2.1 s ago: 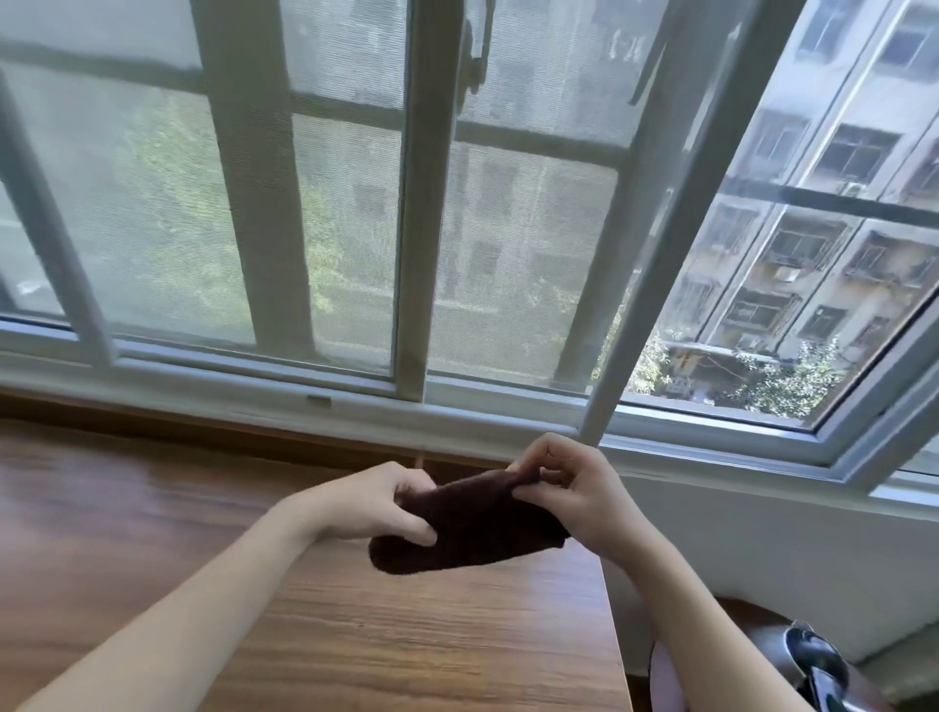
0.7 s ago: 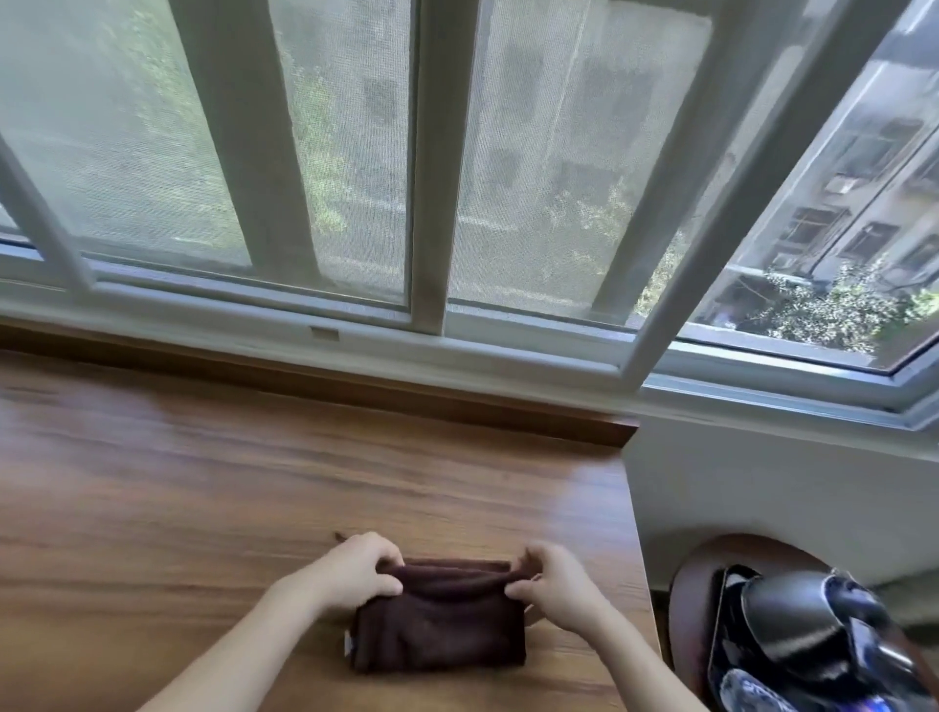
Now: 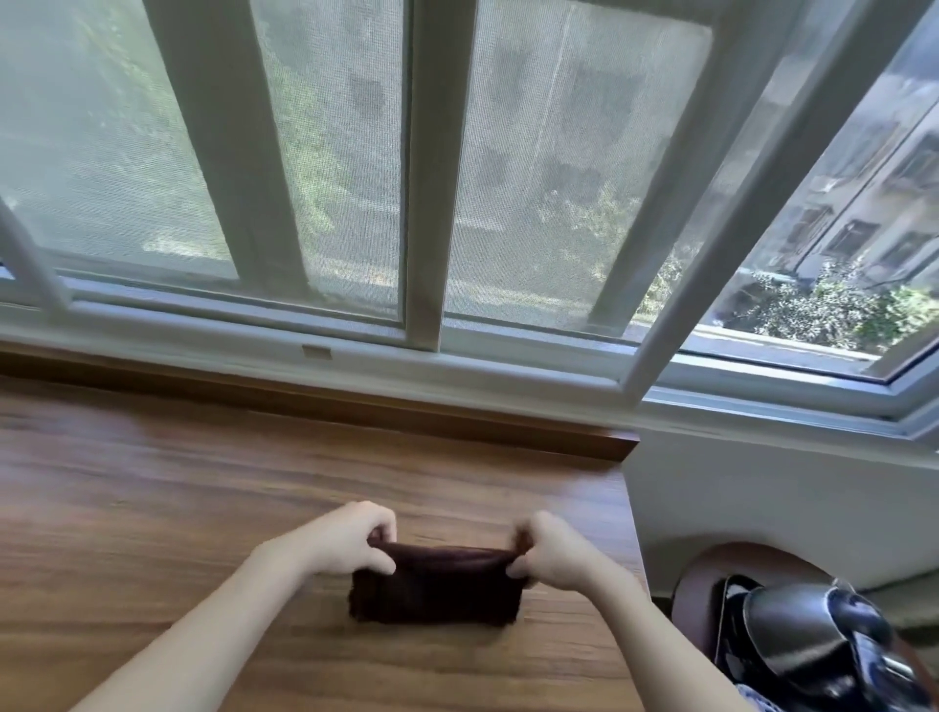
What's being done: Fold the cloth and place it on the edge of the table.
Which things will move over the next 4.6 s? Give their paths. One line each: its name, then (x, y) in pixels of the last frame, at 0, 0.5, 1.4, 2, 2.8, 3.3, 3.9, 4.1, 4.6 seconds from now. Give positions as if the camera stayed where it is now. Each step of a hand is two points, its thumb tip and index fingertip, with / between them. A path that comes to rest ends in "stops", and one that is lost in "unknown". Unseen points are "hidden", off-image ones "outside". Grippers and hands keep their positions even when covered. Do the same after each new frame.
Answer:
dark brown cloth: (437, 586) (358, 446) (157, 468) (53, 482) (135, 421) (136, 422) (142, 425) (122, 423) (122, 423)
left hand: (394, 566)/(387, 553) (304, 418)/(297, 408) (90, 443)/(97, 434) (13, 450)/(30, 440) (100, 418)/(107, 396) (116, 442)/(131, 403) (111, 443)/(123, 411) (109, 442)/(120, 400) (130, 546)/(155, 502)
right hand: (516, 574)/(517, 562) (466, 423)/(456, 416) (263, 439)/(249, 436) (151, 463)/(144, 460) (187, 411)/(205, 401) (112, 444)/(184, 424) (127, 446)/(202, 433) (96, 436)/(189, 401) (192, 531)/(265, 549)

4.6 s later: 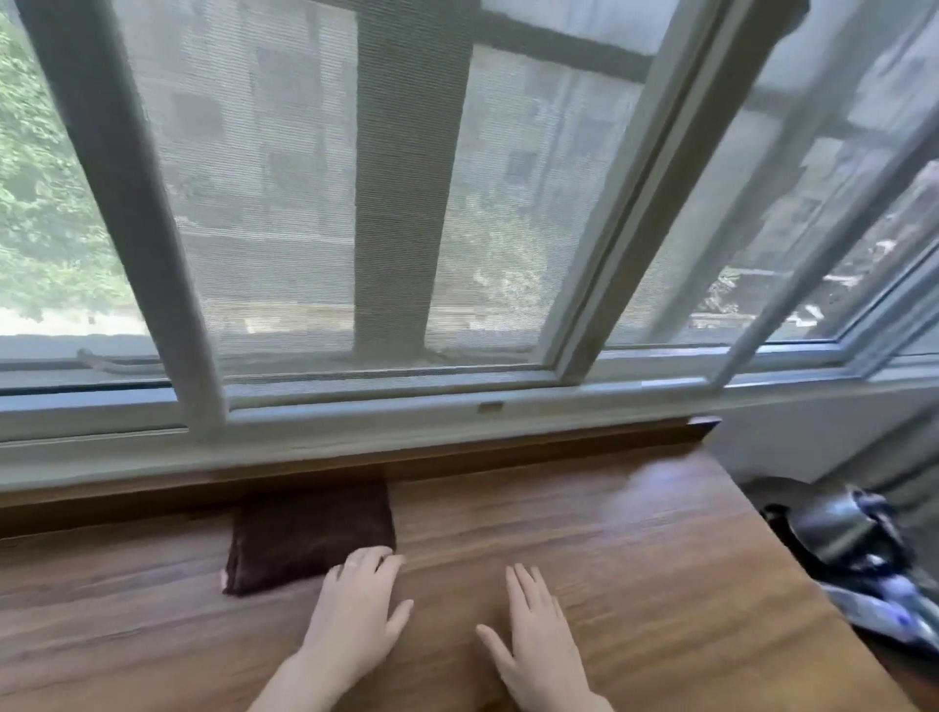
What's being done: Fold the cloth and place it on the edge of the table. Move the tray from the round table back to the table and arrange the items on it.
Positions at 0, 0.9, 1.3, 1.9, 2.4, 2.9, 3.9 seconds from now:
black tray: (858, 587) (858, 587) (858, 587) (858, 587) (858, 584) (857, 589) outside
steel electric kettle: (839, 526) (839, 526) (839, 526) (839, 526) (818, 534) (813, 534) (881, 485)
water bottle with blue label: (873, 614) (873, 614) (873, 614) (873, 614) (856, 624) (853, 628) outside
water bottle with blue label: (910, 599) (910, 599) (910, 599) (910, 599) (910, 603) (910, 609) outside
clear drinking glass: hidden (884, 540) (884, 540) (884, 540) (882, 536) (879, 538) outside
clear drinking glass: hidden (921, 576) (921, 576) (921, 576) (916, 573) (915, 575) outside
left hand: (405, 653)/(399, 600) (856, 644)/(835, 599) (892, 593)/(870, 557) (832, 567)/(787, 552) (810, 562)/(787, 556) (798, 558)/(784, 556) (911, 537)/(906, 533)
right hand: (483, 610)/(507, 608) outside/(934, 623) outside outside (923, 595)/(928, 594) (919, 601)/(928, 600) outside

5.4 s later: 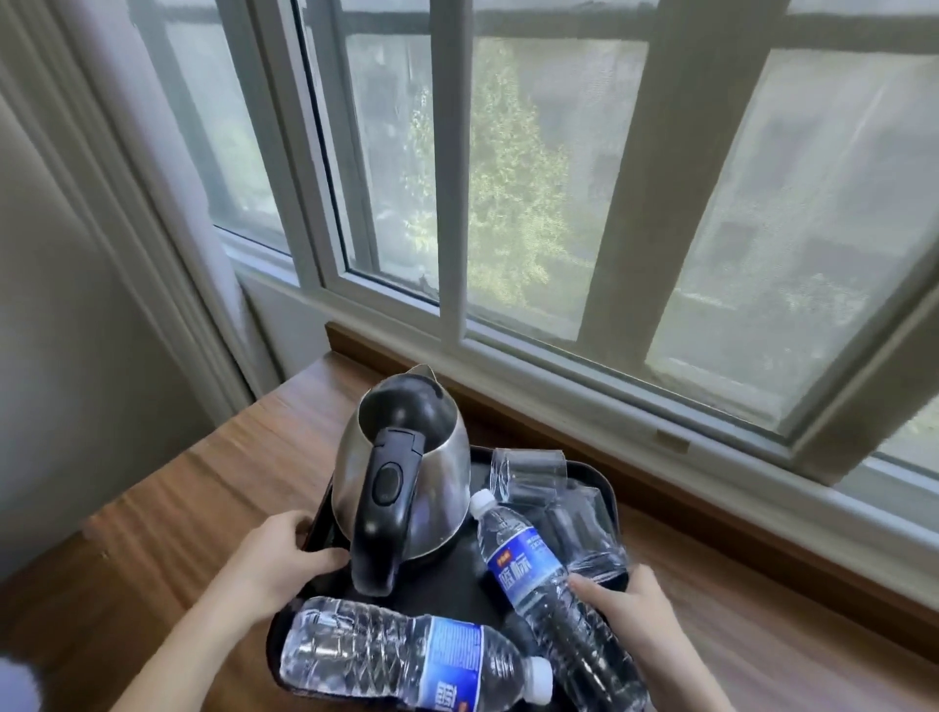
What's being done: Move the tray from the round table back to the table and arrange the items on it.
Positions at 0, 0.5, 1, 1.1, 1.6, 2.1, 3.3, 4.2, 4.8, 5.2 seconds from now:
black tray: (448, 587) (346, 486) (309, 431) (310, 427) (321, 428) (328, 431) (328, 440) stops
steel electric kettle: (401, 473) (316, 399) (306, 362) (308, 359) (318, 364) (325, 367) (316, 347) stops
water bottle with blue label: (412, 659) (297, 526) (261, 450) (263, 445) (275, 445) (281, 449) stops
water bottle with blue label: (555, 609) (409, 502) (343, 458) (343, 455) (354, 457) stops
clear drinking glass: (528, 477) (417, 407) (374, 382) (373, 380) (384, 382) (390, 385) (387, 387) (403, 392) (390, 371) (396, 380)
clear drinking glass: (582, 534) (450, 452) (386, 424) (385, 423) (395, 424) (401, 428) (391, 418) (395, 417) (408, 396) (404, 393)
left hand: (349, 561)/(333, 554) (257, 449)/(261, 441) (252, 386)/(256, 392) (260, 388)/(255, 388) (270, 391)/(268, 388) (277, 393)/(276, 388) (379, 392)/(397, 362) (385, 403)/(402, 378) (380, 385)/(402, 357) (383, 391)/(411, 357)
right hand: (567, 588)/(593, 581) (415, 481)/(444, 491) (356, 449)/(378, 457) (350, 441)/(380, 456) (365, 437)/(400, 461) (368, 441)/(401, 468) (376, 416)/(415, 434) (382, 426)/(427, 415) (404, 401)/(435, 380) (394, 398)/(426, 374)

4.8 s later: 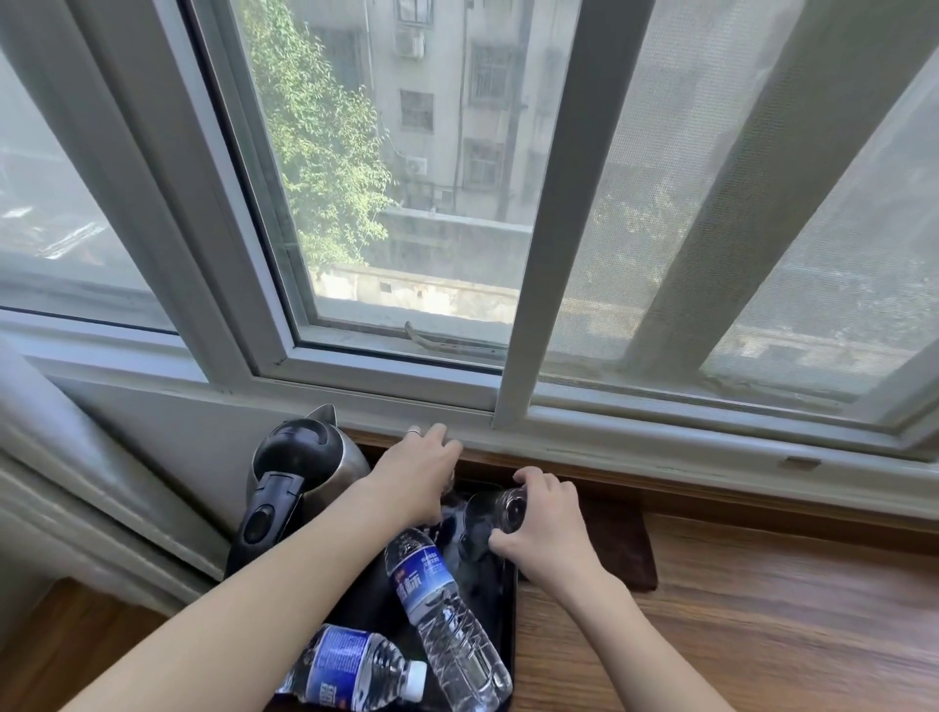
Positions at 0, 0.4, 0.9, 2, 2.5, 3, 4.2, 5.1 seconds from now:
water bottle with blue label: (332, 668) (332, 668) (332, 668) (332, 668) (312, 661) (307, 661) (367, 653) (397, 659)
water bottle with blue label: (445, 620) (445, 620) (445, 620) (445, 620) (437, 613) (443, 613) (477, 636) (472, 670)
clear drinking glass: (440, 482) (448, 488) (441, 499) (428, 502) stops
clear drinking glass: (496, 515) (479, 508) (471, 511) (479, 516) stops
left hand: (439, 508)/(448, 455) (440, 512)/(455, 448) (438, 526)/(447, 462) (445, 520)/(453, 448) outside/(386, 607) (328, 702)/(372, 629) (373, 705)/(360, 607) outside/(397, 635)
right hand: (495, 526)/(514, 475) (469, 521)/(486, 465) (463, 520)/(477, 465) (458, 525)/(501, 464) (405, 619)/(451, 568) (413, 638)/(438, 579) (454, 704)/(486, 617) outside/(473, 636)

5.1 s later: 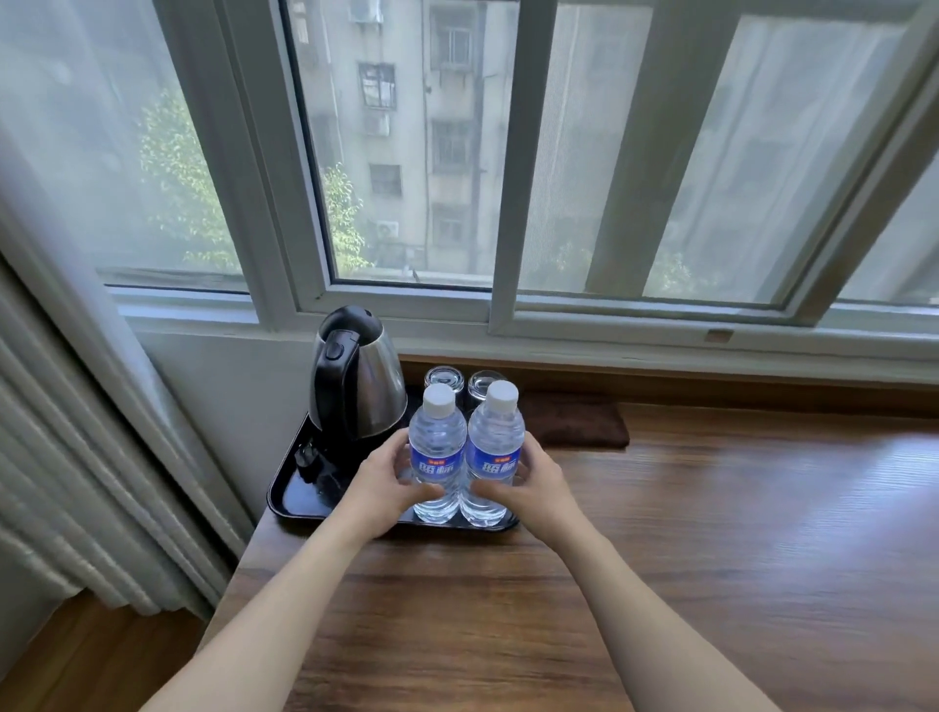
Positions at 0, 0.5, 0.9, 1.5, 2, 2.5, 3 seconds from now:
left hand: (440, 495)/(436, 434) (442, 493)/(438, 429) (441, 493)/(439, 428) (458, 494)/(447, 430) (460, 492)/(452, 429) (441, 526)/(432, 465) (435, 481)/(425, 425)
right hand: (469, 490)/(491, 432) (475, 492)/(488, 434) (472, 492)/(495, 436) (490, 493)/(507, 434) (492, 495)/(509, 434) (479, 504)/(509, 427) (498, 477)/(518, 414)

